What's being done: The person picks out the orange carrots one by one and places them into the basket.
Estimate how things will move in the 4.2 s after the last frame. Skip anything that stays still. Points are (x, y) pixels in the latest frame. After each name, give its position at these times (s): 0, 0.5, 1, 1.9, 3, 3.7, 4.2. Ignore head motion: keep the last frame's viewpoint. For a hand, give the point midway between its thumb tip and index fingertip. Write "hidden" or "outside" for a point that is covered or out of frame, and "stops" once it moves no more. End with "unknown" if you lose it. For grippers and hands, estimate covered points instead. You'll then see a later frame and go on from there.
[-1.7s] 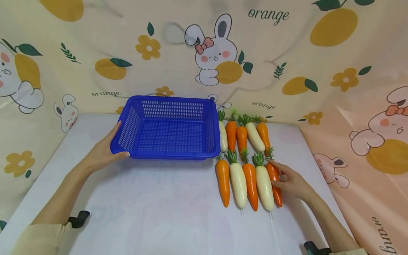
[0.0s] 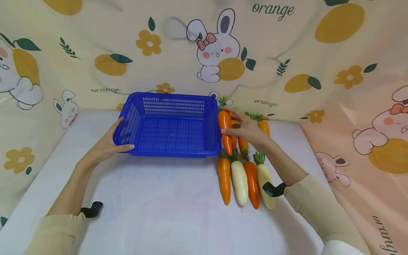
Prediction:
orange carrot: (226, 130) (192, 124) (169, 122) (143, 132) stops
right hand: (225, 119) (192, 114) (169, 113) (148, 123) (191, 109) (237, 110) (265, 117)

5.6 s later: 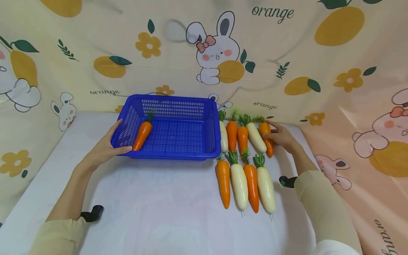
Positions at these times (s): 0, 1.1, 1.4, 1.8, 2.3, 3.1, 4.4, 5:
light orange carrot: (266, 138) (239, 123) (219, 119) (191, 122) (167, 130) (152, 135) (160, 135) (160, 135)
right hand: (268, 127) (241, 114) (222, 110) (193, 113) (169, 121) (156, 128) (213, 131) (243, 153)

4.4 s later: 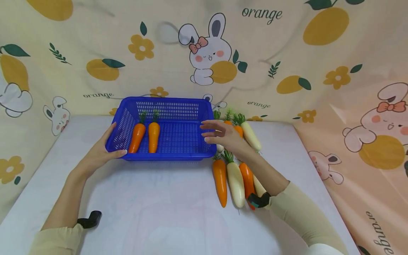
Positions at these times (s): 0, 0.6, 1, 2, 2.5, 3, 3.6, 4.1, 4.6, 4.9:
orange carrot: (248, 184) (248, 184) (248, 184) (251, 183) (251, 178) (239, 151) (213, 133) (187, 126) (169, 131) (158, 135)
white radish: (259, 187) (259, 187) (259, 187) (275, 178) (263, 177) stops
right hand: (208, 131) (238, 151) (249, 164) (249, 170) (250, 163) (239, 137) (212, 121) (184, 116) (169, 123) (160, 127)

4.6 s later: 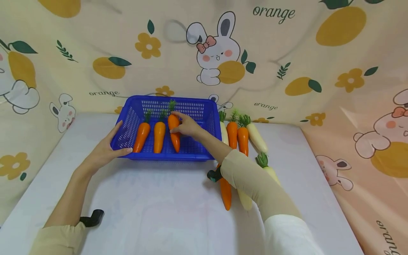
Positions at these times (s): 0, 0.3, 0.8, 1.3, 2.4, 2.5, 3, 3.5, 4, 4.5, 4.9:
orange carrot: (175, 132) (163, 135) stops
orange carrot: (243, 141) (243, 141) (243, 141) (243, 141) (243, 141) (243, 141) (243, 141) (245, 142) (246, 139) (245, 130) (233, 120)
white radish: (258, 138) (258, 138) (258, 138) (258, 138) hidden hidden hidden (268, 136) stops
right hand: (174, 123) (165, 126) (167, 127) (184, 115) (241, 125) (244, 128) (249, 133) (245, 133) (247, 129) (247, 120) (235, 111)

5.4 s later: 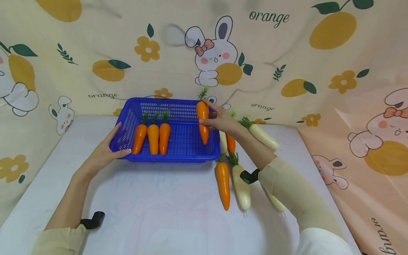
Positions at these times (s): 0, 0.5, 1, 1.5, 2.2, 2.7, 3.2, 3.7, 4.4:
orange carrot: (203, 120) (180, 131) (174, 137) stops
right hand: (205, 110) (181, 121) (176, 129) (177, 130) (207, 118) (225, 118) (237, 123) (234, 128) (231, 128)

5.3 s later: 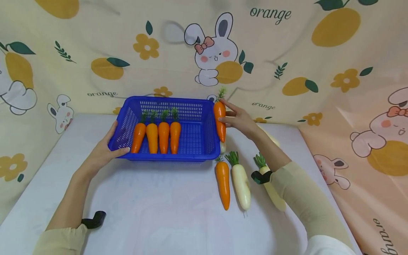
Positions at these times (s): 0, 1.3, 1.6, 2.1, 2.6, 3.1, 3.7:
orange carrot: (220, 120) (185, 134) stops
right hand: (223, 109) (188, 126) (188, 127) (197, 124) (223, 138) (228, 157) (221, 171)

